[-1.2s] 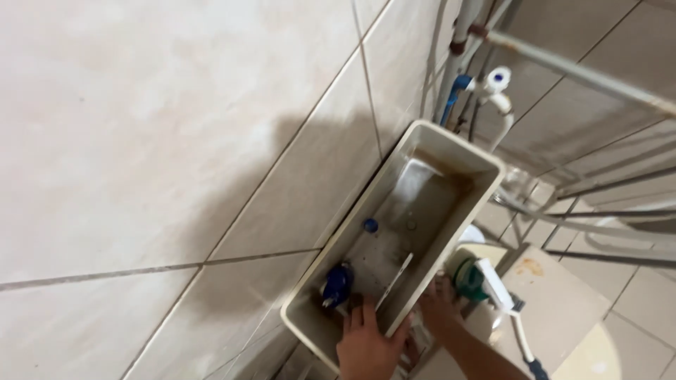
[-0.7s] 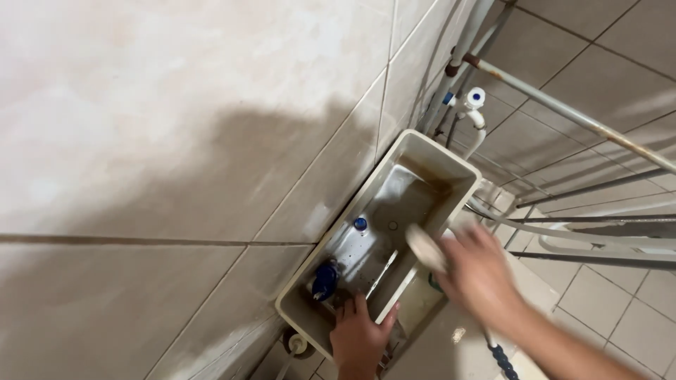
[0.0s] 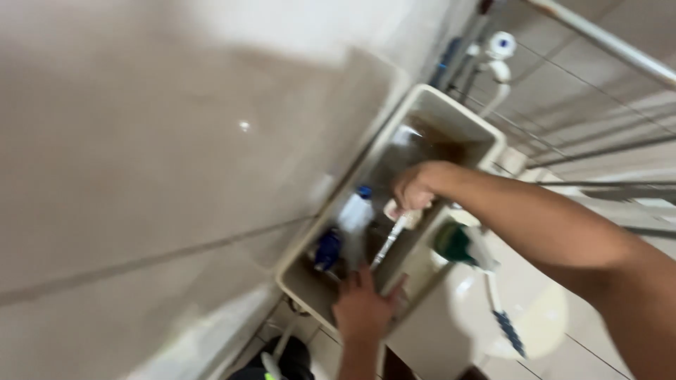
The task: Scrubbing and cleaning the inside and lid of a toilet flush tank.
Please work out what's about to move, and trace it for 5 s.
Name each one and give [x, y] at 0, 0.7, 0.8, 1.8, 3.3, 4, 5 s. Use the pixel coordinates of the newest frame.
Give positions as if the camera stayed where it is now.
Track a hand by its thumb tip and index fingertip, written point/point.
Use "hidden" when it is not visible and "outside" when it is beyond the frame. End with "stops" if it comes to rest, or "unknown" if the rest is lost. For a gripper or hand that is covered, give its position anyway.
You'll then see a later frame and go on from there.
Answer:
beige toilet tank lid: [465, 322] [465, 322] [465, 322] [465, 322] [470, 316] outside outside
off-white scrubbing sponge: [402, 213] [532, 247] [508, 252] [501, 251] [423, 348] [508, 347] [509, 373]
white scrub brush with dark grip: [496, 308] [496, 308] [496, 308] [412, 242] [390, 244] stops
left hand: [407, 284]/[366, 269] [419, 281]/[386, 262] [450, 305]/[439, 294] [404, 265]/[397, 251] [436, 371]/[421, 336] outside outside
right hand: [390, 210]/[407, 203] [542, 264]/[550, 251] [518, 266]/[522, 243] [499, 267]/[509, 239] [416, 356]/[419, 345] [504, 371]/[490, 365] outside

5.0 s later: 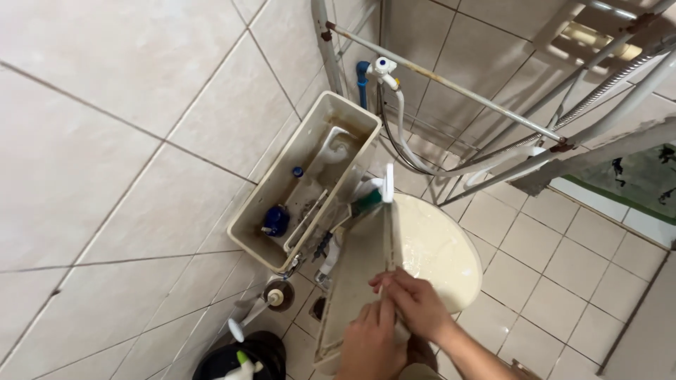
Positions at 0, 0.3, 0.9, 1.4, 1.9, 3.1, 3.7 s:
beige toilet tank lid: [364, 277] [369, 278] [355, 298] [349, 278] [353, 281] [381, 278] [384, 313]
off-white scrubbing sponge: [386, 262] [385, 267] [377, 272] [356, 245] [368, 248] [408, 306] [399, 310]
left hand: [406, 336]/[384, 292] [403, 351]/[390, 301] [387, 360]/[375, 315] [359, 340]/[364, 316] [369, 331]/[369, 309] [376, 254]/[352, 246] [382, 319]/[369, 290]
right hand: [391, 277]/[377, 284] [383, 258]/[377, 263] [369, 271]/[368, 255] [351, 245]/[351, 233] [364, 248]/[368, 236] [407, 334]/[396, 293] [410, 328]/[384, 308]

